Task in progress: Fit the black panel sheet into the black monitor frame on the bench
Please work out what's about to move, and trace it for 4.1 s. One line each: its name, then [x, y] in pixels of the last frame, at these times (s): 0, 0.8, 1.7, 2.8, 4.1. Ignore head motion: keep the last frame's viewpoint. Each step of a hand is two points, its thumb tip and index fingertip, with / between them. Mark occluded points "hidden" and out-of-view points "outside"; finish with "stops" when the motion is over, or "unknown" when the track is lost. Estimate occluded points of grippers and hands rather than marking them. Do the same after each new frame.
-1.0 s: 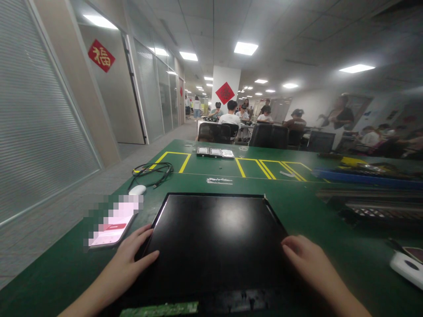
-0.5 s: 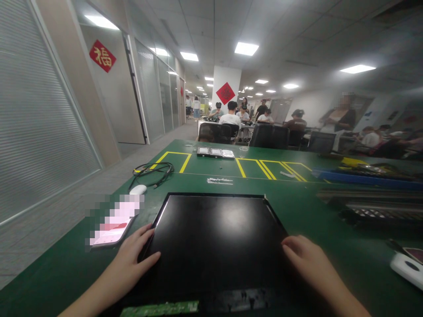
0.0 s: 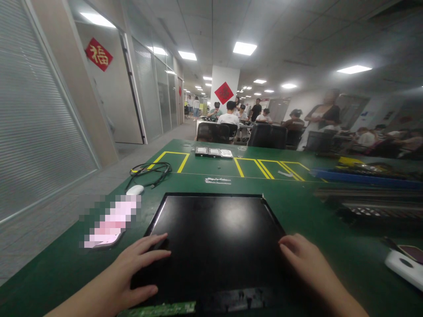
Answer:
left hand: [148, 283]/[168, 253] [141, 290]/[166, 263] [151, 279]/[168, 254] [137, 254]/[159, 239] [139, 245]/[155, 228]
right hand: [282, 244]/[278, 248] [277, 245]/[270, 239] [274, 255]/[264, 245] [273, 255]/[264, 245] [286, 241]/[282, 232]

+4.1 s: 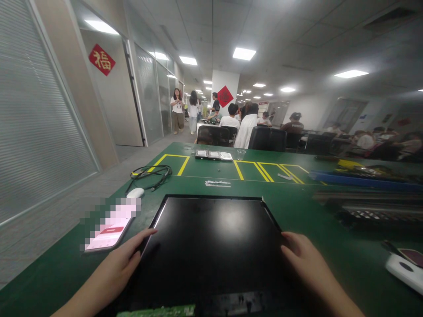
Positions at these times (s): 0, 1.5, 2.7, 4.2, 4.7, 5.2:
black glossy panel sheet: [213, 241] [208, 238] [209, 230] hidden [313, 225] [307, 221]
left hand: [139, 248]/[154, 231] [142, 234]/[150, 228] [124, 232]/[136, 216] [160, 269]/[166, 264] [160, 276]/[172, 265] [159, 276]/[171, 267]
right hand: [285, 244]/[281, 234] [279, 248]/[275, 242] [289, 237]/[281, 230] unknown

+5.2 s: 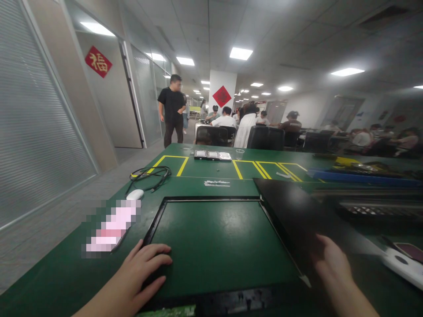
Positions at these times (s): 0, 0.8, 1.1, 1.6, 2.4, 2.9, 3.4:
black glossy panel sheet: [305, 218] [303, 215] [302, 215] [301, 209] [237, 221] [221, 240] [201, 233]
left hand: [161, 275]/[172, 266] [159, 276]/[172, 266] [160, 277]/[171, 267] [157, 270]/[170, 261] [130, 230]/[155, 219] [123, 246]/[125, 233] [112, 237]/[121, 238]
right hand: [312, 235]/[322, 235] [307, 231]/[313, 230] [305, 226]/[307, 224] [308, 232]/[315, 229] [319, 245]/[314, 235] [303, 242]/[285, 226] [288, 243]/[272, 226]

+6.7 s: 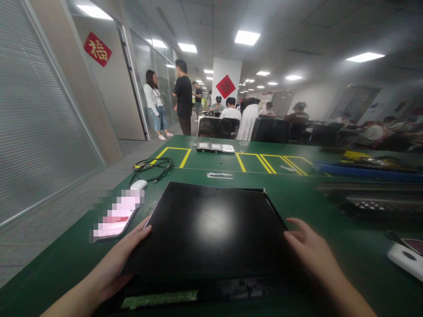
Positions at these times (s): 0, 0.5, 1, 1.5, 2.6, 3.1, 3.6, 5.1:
right hand: [287, 231]/[286, 222] [286, 230]/[284, 226] [285, 231]/[282, 228] [285, 232]/[282, 230] [285, 232]/[282, 232] stops

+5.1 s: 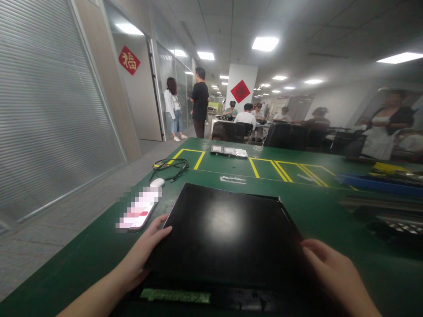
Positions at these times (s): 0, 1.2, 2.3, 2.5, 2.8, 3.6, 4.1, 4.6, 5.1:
left hand: [179, 224]/[175, 213] [179, 224]/[175, 213] [176, 225]/[175, 214] [177, 226]/[175, 214] [177, 226]/[175, 214] [173, 229]/[176, 218] [173, 234]/[176, 224] stops

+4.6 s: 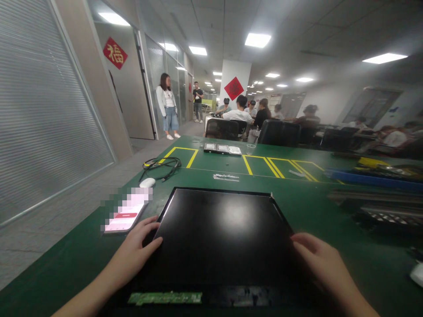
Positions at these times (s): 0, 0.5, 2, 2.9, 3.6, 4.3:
left hand: [161, 235]/[164, 227] [162, 236]/[164, 227] [161, 268]/[178, 245] [156, 282]/[179, 269] [154, 245]/[168, 233] [142, 246]/[164, 238]

